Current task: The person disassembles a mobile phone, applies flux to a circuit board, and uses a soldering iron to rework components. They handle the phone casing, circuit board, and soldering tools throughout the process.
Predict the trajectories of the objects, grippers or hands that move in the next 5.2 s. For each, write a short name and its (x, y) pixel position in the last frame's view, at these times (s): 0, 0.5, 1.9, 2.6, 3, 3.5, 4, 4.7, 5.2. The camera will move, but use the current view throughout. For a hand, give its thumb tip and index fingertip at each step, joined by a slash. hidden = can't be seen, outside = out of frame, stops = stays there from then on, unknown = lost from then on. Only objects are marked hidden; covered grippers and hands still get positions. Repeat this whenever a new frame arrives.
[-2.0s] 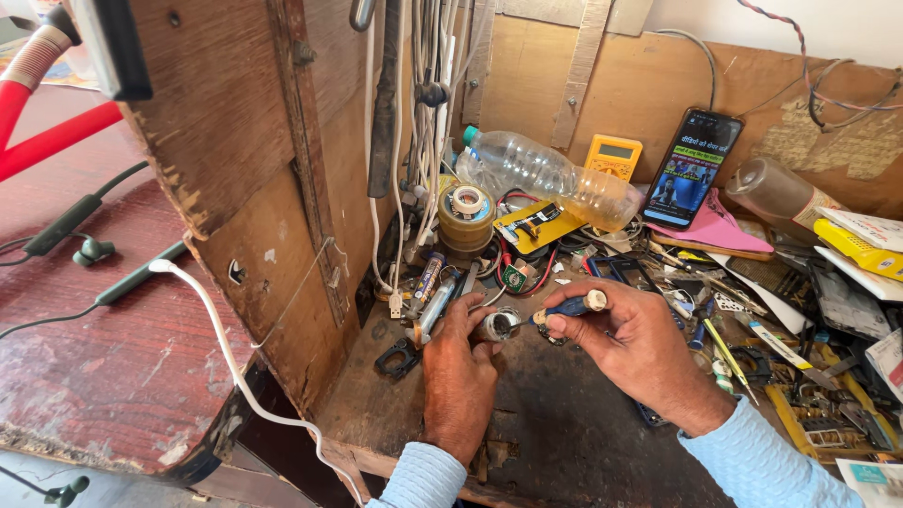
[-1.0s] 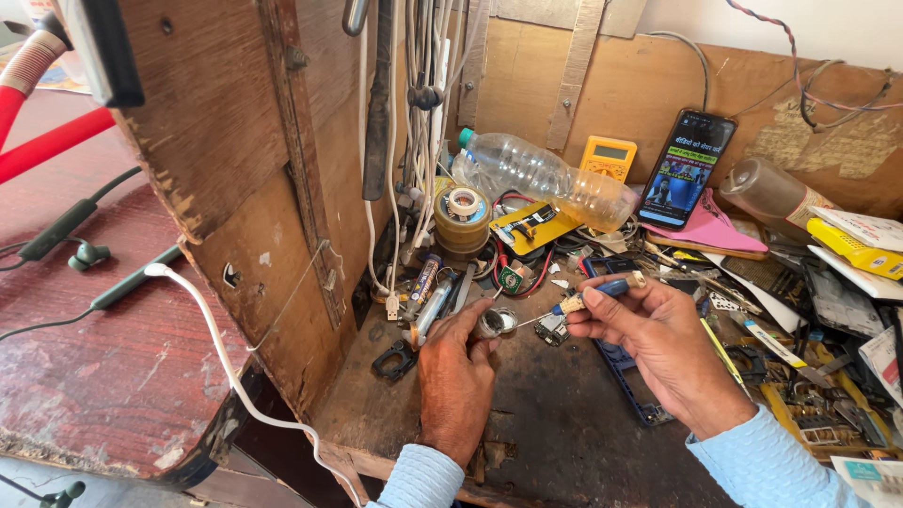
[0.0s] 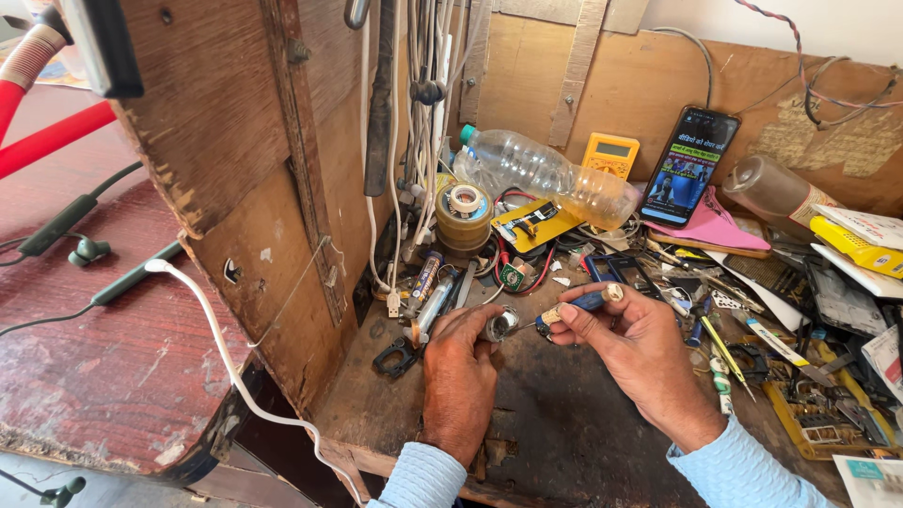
blue-handled screwdriver: (573, 308) (585, 305) (717, 348) (707, 340) (701, 337) (686, 330) (673, 328) (667, 329) (658, 336)
small phone circuit board: (546, 329) (546, 329) (605, 312) (599, 303) (598, 297) (594, 300) (590, 300) stops
left hand: (484, 346)/(498, 308) (489, 337)/(489, 304) (606, 324)/(610, 295) (595, 332)/(605, 322) (601, 334)/(607, 323) (597, 340)/(607, 325) (593, 338)/(602, 327) stops
right hand: (571, 311)/(564, 302) (596, 300)/(582, 300) (711, 352)/(705, 334) (701, 343)/(699, 330) (692, 338)/(697, 327) (675, 331)/(680, 318) (665, 330)/(668, 319) (662, 334)/(666, 318) (662, 349)/(661, 329)

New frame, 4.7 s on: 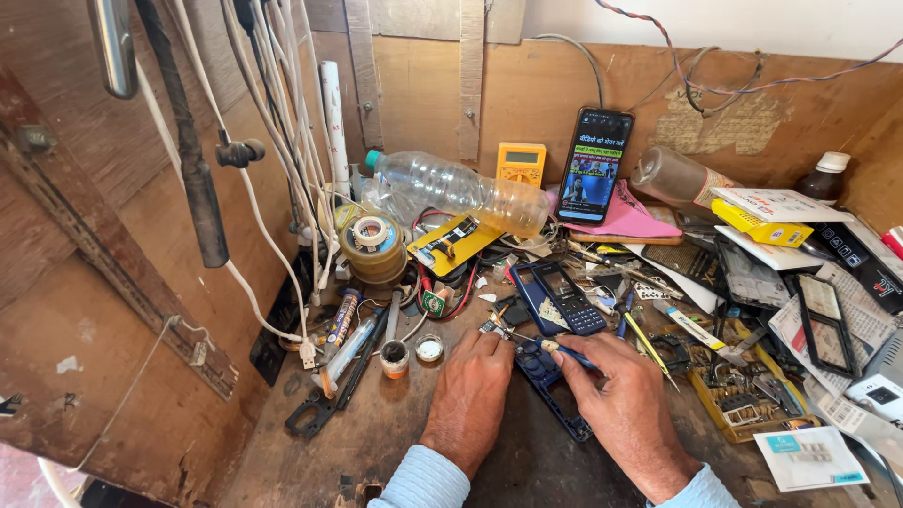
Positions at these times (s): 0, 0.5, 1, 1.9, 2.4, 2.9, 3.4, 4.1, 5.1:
blue-handled screwdriver: (564, 351) (557, 360) (549, 357) (544, 357) (545, 363) (546, 364) (551, 365) (546, 365) (567, 365)
right hand: (559, 358)/(563, 340) (560, 373)/(559, 352) (560, 380)/(553, 357) (558, 389)/(548, 363) (566, 399)/(547, 371) (571, 401)/(547, 373) (572, 399)/(553, 371) (565, 401)/(544, 375) (563, 366)/(562, 354)

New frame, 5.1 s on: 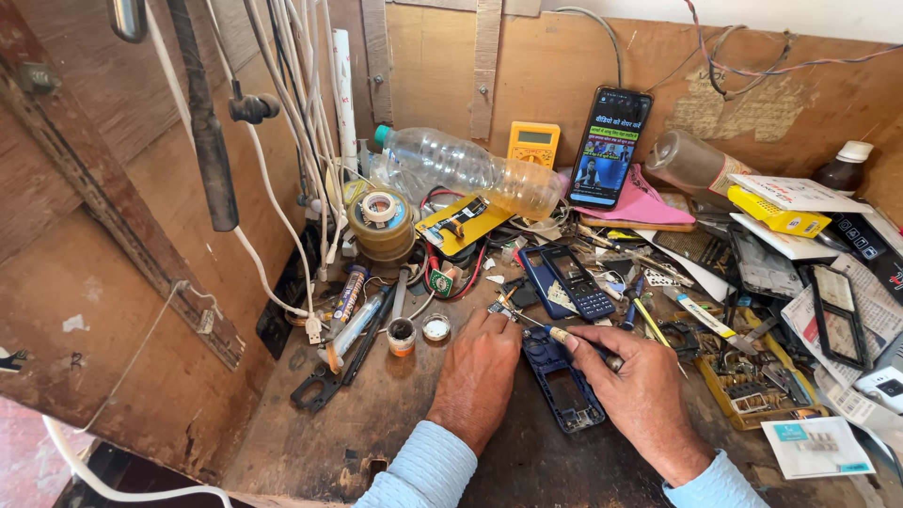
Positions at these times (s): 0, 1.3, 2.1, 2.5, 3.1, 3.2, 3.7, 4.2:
blue-handled screwdriver: (576, 343) (568, 350) (571, 350) (566, 351) (550, 342) (550, 342) (578, 344) (573, 347)
right hand: (572, 344)/(571, 332) (567, 353)/(572, 343) (570, 359)/(575, 341) (567, 364)/(569, 344) (567, 377)/(557, 353) (566, 377)/(556, 355) (575, 352)/(581, 334) (572, 351)/(573, 340)

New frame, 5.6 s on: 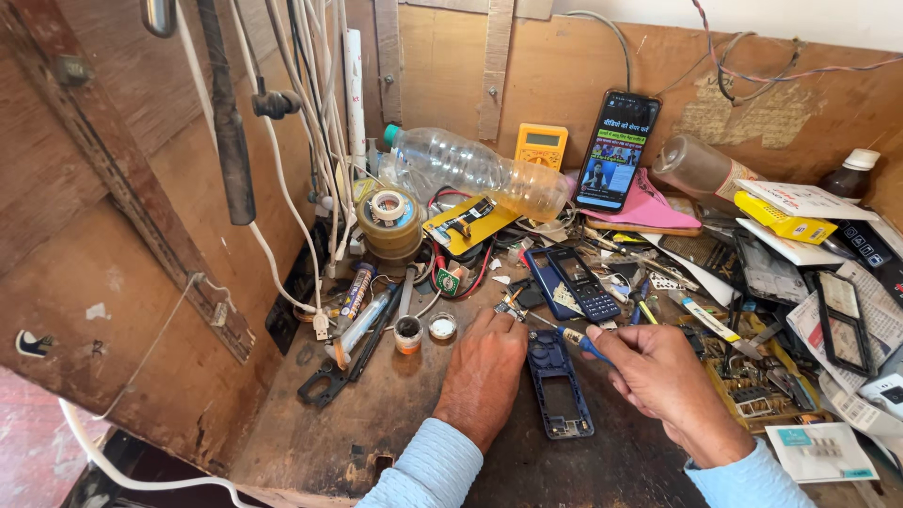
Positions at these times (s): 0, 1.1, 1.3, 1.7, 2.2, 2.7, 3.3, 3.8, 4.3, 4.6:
blue-handled screwdriver: (580, 340) (574, 352) (613, 342) (714, 327) (710, 312) (690, 307) (651, 293) stops
small phone circuit board: (509, 308) (509, 309) (508, 310) (515, 311) (517, 313) (513, 312) (514, 308) (514, 306) (514, 296) (517, 289)
purple soldering iron: hidden hidden hidden outside outside outside outside outside outside (696, 304)
left hand: (509, 348)/(517, 340) (508, 351)/(516, 343) (506, 351)/(515, 343) (512, 349)/(519, 340) (512, 350)/(522, 335) (505, 348)/(518, 336) (512, 335)/(518, 325) (510, 333)/(517, 325) (509, 330)/(517, 320) (510, 329)/(520, 317)
right hand: (594, 334)/(590, 364) (573, 363)/(578, 347) (609, 351)/(618, 336) (718, 334)/(721, 317) (717, 310)/(732, 310) (690, 293)/(709, 293) outside outside outside (680, 307)/(670, 280)

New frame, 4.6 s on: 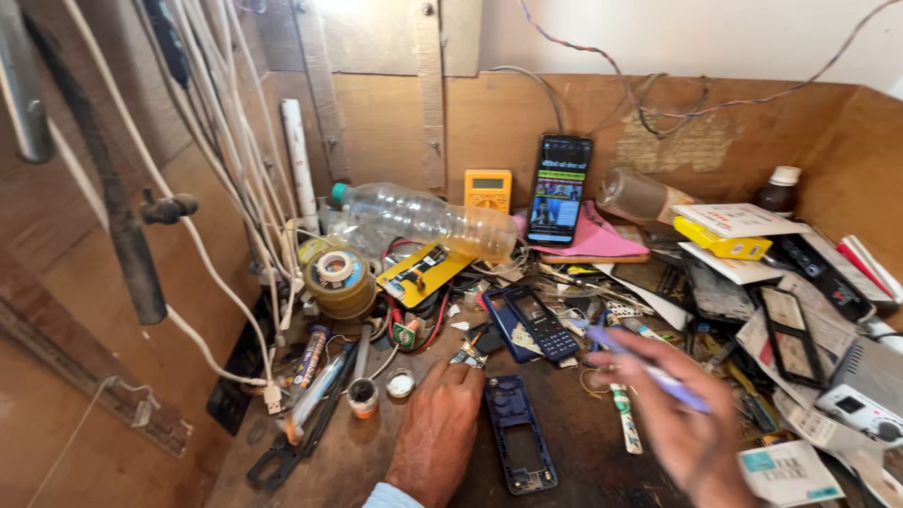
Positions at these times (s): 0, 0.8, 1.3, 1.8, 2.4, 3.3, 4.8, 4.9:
small phone circuit board: (468, 356) (464, 354) (463, 354) (461, 353) (459, 353) (460, 354) (455, 376) (455, 376)
dark blue phone back frame: (518, 433) (518, 433) (518, 433) (518, 433) (518, 433) (518, 433) (616, 406) (635, 389)
purple soldering iron: (642, 367) (559, 362) (556, 363) (555, 363) (554, 364) (557, 362) (821, 392) (839, 402)
left hand: (464, 400)/(474, 386) (459, 397)/(466, 387) (458, 397)/(465, 385) (457, 395)/(464, 386) (453, 395)/(461, 385) (453, 396)/(463, 384) (594, 356)/(599, 352) (615, 344)/(619, 340)
right hand: (631, 365)/(619, 336) (536, 359)/(536, 359) (533, 360)/(532, 360) (531, 362)/(530, 361) (530, 361)/(529, 359) (534, 357)/(532, 354) (782, 357)/(774, 349) (796, 366)/(786, 359)

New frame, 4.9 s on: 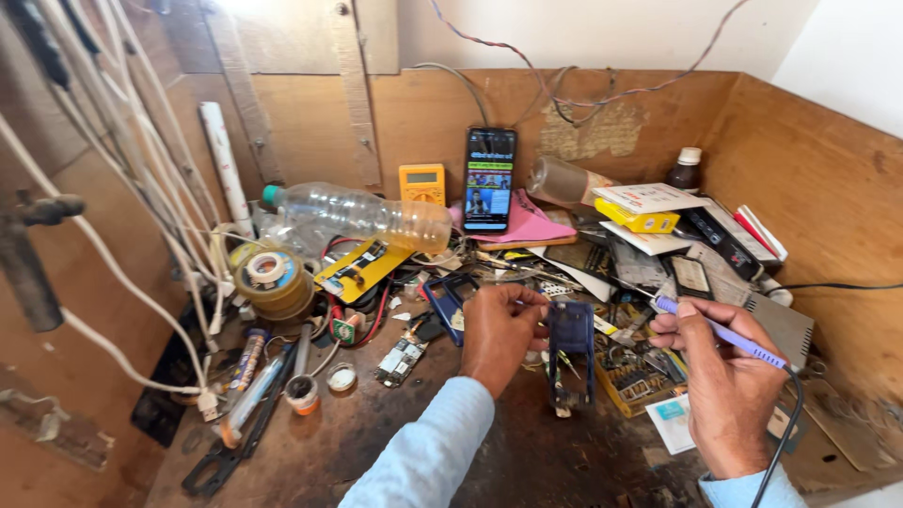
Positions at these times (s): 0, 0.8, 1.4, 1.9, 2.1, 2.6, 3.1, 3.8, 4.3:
small phone circuit board: (401, 358) (401, 358) (408, 343) (400, 336) stops
dark blue phone back frame: (570, 351) (566, 324) stops
purple soldering iron: (715, 329) (688, 341) (487, 341) (479, 343) (477, 343) (474, 345) (470, 346) stops
left hand: (543, 308)/(547, 304) (525, 290)/(531, 276) (407, 368)/(389, 329) (394, 356)/(376, 321) (391, 357)/(374, 323) (388, 359)/(372, 326) stops
right hand: (687, 306)/(681, 302) (663, 321)/(656, 312) (463, 337)/(460, 329) (452, 342)/(454, 337) (450, 342)/(453, 338) (448, 345)/(448, 339) (446, 346)/(446, 339) stops

